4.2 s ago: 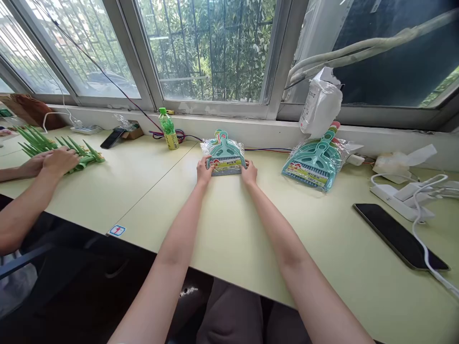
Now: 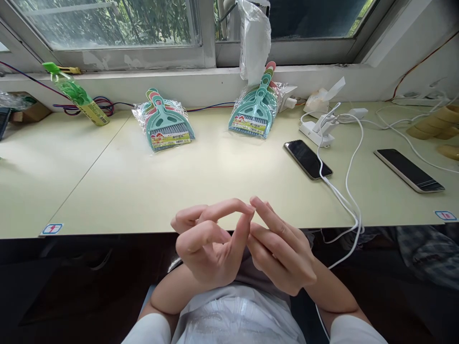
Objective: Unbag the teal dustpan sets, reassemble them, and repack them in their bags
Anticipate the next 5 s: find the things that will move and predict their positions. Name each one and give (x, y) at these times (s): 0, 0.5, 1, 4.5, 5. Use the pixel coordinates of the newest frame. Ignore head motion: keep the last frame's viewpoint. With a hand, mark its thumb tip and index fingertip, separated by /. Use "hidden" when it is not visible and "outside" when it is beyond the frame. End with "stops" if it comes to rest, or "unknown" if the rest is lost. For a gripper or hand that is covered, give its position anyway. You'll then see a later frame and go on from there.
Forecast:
left hand: (241, 211)/(229, 245) (237, 214)/(221, 259) (239, 217)/(222, 261) unknown
right hand: (237, 241)/(245, 247) (243, 259)/(245, 260) (245, 279)/(248, 271) (221, 254)/(238, 261) unknown

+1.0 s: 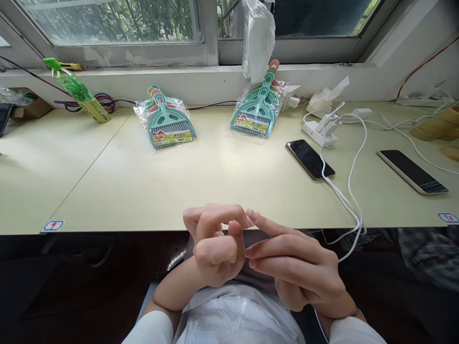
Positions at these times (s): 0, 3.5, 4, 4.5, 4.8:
right hand: (248, 279)/(251, 271) (224, 254)/(241, 261) unknown

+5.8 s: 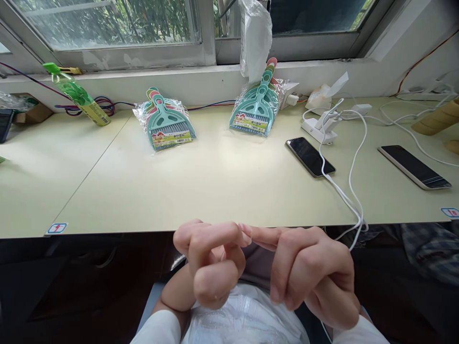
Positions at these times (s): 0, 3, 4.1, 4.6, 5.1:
right hand: (298, 269)/(305, 343) (296, 239)/(310, 240) (280, 277)/(294, 262) (281, 278)/(288, 269) (276, 274)/(287, 258)

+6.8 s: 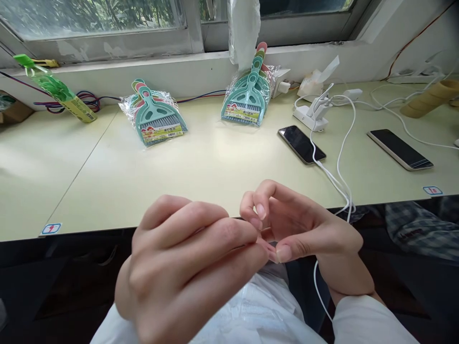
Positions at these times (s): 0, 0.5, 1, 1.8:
left hand: (255, 272)/(262, 262) (257, 277)/(261, 250) (273, 277)/(260, 247) (266, 279)/(259, 253)
right hand: (285, 275)/(269, 221) (279, 263)/(265, 221) (284, 265)/(267, 221) (286, 272)/(269, 226)

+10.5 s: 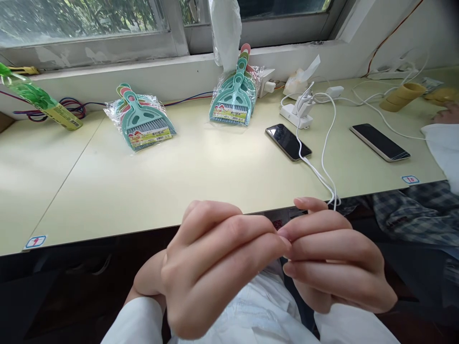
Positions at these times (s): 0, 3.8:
left hand: (277, 249)/(277, 243) (262, 223)/(278, 229)

